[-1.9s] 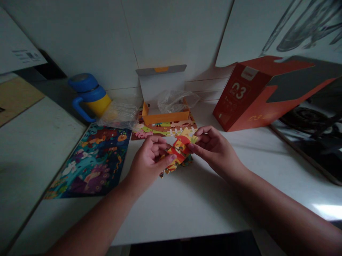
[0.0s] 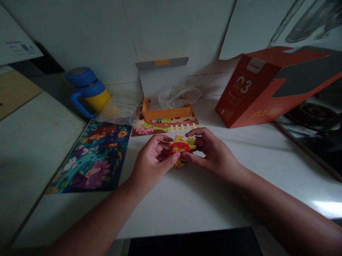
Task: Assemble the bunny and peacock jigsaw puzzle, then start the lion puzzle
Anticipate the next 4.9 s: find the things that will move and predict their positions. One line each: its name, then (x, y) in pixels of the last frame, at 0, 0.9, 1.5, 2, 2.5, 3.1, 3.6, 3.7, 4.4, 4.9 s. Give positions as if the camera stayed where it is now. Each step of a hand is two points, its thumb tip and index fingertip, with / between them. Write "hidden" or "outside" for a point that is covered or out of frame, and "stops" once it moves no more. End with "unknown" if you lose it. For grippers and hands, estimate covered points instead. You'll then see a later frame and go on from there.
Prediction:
lion head puzzle piece: (183, 143) (176, 140) (193, 170) (197, 169) (197, 169) (189, 161) (193, 168) (193, 168) (190, 171) (188, 171)
lion body puzzle piece with orange grass: (178, 154) (170, 164) (187, 197) (190, 193) (193, 198) (195, 191) (196, 194) (196, 194) (195, 196) (195, 196)
left hand: (181, 154)/(171, 143) (172, 149)/(161, 138) (191, 179)/(191, 169) (191, 192)/(191, 182) (192, 213)/(194, 196) (192, 205)/(191, 192) (193, 204)/(189, 198) (194, 204)/(190, 199) (186, 186)/(181, 174) (162, 179)/(160, 151)
right hand: (184, 155)/(188, 140) (180, 160)/(174, 145) (197, 135)/(196, 125) (195, 151)/(196, 149) (198, 155)/(194, 154) (193, 165)/(192, 154) (197, 165)/(193, 162) (198, 166)/(193, 163) (191, 170)/(188, 166) (189, 162)/(188, 164)

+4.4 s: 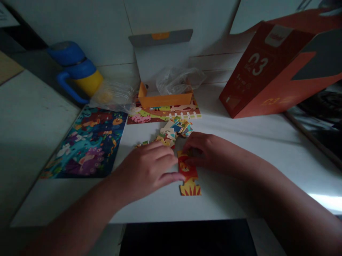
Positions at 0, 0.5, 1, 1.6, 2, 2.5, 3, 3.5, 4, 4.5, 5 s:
yellow puzzle piece with grass tufts: hidden hidden hidden hidden (167, 136) (166, 149) (180, 133) (176, 153) (168, 163) stops
bunch of colorful puzzle pieces: (152, 144) (155, 151) (155, 134) (141, 123) (144, 125) (155, 130) (140, 122) (143, 124) (142, 127) stops
left hand: (180, 176)/(176, 164) (157, 169)/(156, 140) (160, 143)/(153, 126) (149, 124)/(141, 119) (157, 129)/(149, 120) (164, 136)/(157, 123) (152, 124)/(143, 117) (154, 125)/(146, 118) (156, 128)/(148, 120) stops
right hand: (187, 160)/(185, 156) (186, 153)/(184, 154) (185, 153)/(179, 150) (183, 149)/(176, 142) (181, 141)/(180, 128) (171, 155)/(176, 146) (186, 140)/(191, 137) (178, 150)/(179, 146) (173, 153)/(171, 154) (176, 173)/(170, 155) (176, 170)/(174, 162)

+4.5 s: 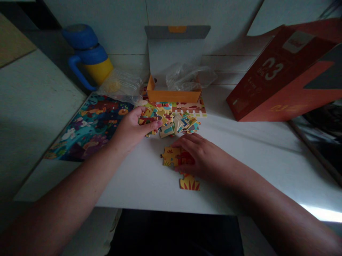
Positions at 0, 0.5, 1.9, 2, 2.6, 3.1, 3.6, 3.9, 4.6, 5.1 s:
bunch of colorful puzzle pieces: (152, 118) (151, 119) (153, 120) (160, 124) (153, 120) (152, 120) (154, 122) (157, 123) (165, 125) hidden
yellow puzzle piece with red and blue shapes: hidden hidden hidden (177, 126) (184, 134) (180, 140) (181, 138) (187, 128) (189, 122) (187, 128)
puzzle piece with green leaves and brown branches: hidden hidden hidden hidden hidden hidden hidden hidden (161, 133) (170, 138)
left hand: (164, 122)/(156, 114) (163, 124)/(157, 113) (165, 126)/(158, 116) (168, 133)/(162, 118) (165, 127)/(158, 115) (164, 126)/(156, 116) (164, 129)/(157, 117) (165, 126)/(157, 118) (166, 133)/(166, 119) (169, 135)/(168, 128)
right hand: (178, 167)/(173, 149) (177, 165)/(176, 156) (182, 145)/(181, 141) (184, 138)/(185, 133) (189, 132)/(190, 133) (184, 139)/(184, 136) (186, 136)/(185, 133) (194, 125)/(195, 124) (193, 124)/(192, 120) (187, 129)/(190, 135)

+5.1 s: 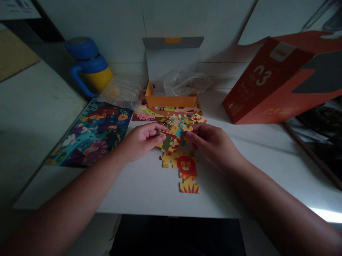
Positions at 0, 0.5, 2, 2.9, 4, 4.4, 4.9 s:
yellow puzzle piece with red and blue shapes: (184, 132) (192, 126) (194, 116) hidden hidden hidden hidden
puzzle piece with green leaves and brown branches: (169, 142) (164, 130) (152, 115) (170, 161) (209, 140) (218, 135) hidden
left hand: (168, 139)/(167, 133) (162, 128)/(157, 126) (152, 122)/(144, 115) (175, 153)/(173, 137) (176, 163)/(180, 159) (170, 145)/(171, 143) (161, 140)/(160, 128)
right hand: (185, 133)/(188, 139) (193, 124)/(196, 129) (198, 123)/(203, 117) (176, 158)/(176, 153) (216, 137)/(214, 135) (223, 128)/(222, 126) (202, 124)/(201, 120)

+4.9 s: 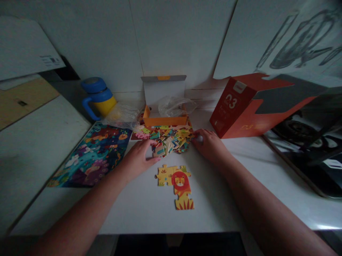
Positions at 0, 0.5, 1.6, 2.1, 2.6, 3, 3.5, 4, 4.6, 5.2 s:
cream puzzle piece with teal stripe and pink edge: (159, 151) (159, 151) (165, 170) (152, 146) (120, 143) hidden hidden hidden hidden hidden
brown and orange patterned puzzle piece: hidden hidden (173, 156) (181, 149) (222, 142) (220, 145) hidden hidden hidden hidden
cream puzzle piece with green treetop: hidden hidden (162, 147) (162, 147) (162, 147) (162, 147) (162, 147) (160, 149) (160, 149) (144, 142)
left hand: (158, 157)/(156, 146) (156, 159)/(154, 146) (159, 175)/(167, 164) (149, 152)/(149, 140) (122, 146)/(117, 143) (139, 143)/(143, 137) (146, 146)/(149, 137) (160, 155)/(161, 144) (160, 156)/(162, 144) (146, 147)/(145, 140)
right hand: (194, 140)/(193, 136) (193, 142)/(193, 137) (174, 159)/(173, 148) (182, 149)/(184, 148) (227, 136)/(223, 137) (224, 141)/(224, 140) (220, 141)/(220, 138) (178, 132)/(171, 132) (192, 134)/(185, 132) (175, 151)/(171, 138)

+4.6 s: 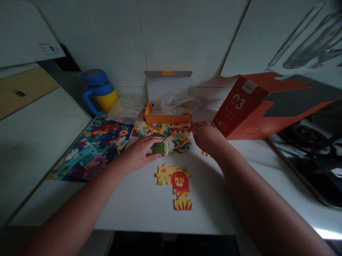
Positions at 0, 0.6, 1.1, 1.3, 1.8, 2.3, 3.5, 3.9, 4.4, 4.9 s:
cream puzzle piece with green treetop: (160, 148) (144, 140) hidden hidden hidden hidden hidden hidden (142, 140) (142, 140)
green puzzle piece with teal and cream stripes: hidden (161, 148) (161, 147) (159, 149) (159, 149) (146, 160) hidden (137, 157) stops
green and yellow puzzle piece: hidden hidden (183, 137) (191, 128) hidden hidden hidden hidden hidden hidden
dark green puzzle piece: hidden hidden hidden hidden hidden (183, 144) (189, 139) (194, 137) (200, 144) (208, 141)
left hand: (160, 154)/(163, 143) (147, 145)/(145, 137) (159, 155)/(159, 140) (160, 155)/(161, 145) (157, 154)/(158, 143) (147, 152)/(149, 149) (158, 149)/(160, 137) (151, 142)/(150, 133) (119, 133)/(113, 134) (158, 150)/(162, 137)
right hand: (194, 133)/(187, 131) (176, 150)/(172, 136) (182, 144)/(180, 129) (187, 131)/(189, 122) (184, 152)/(180, 137) (194, 141)/(191, 129) (187, 148)/(186, 137) (193, 144)/(191, 133) (201, 151)/(198, 142) (207, 148)/(206, 140)

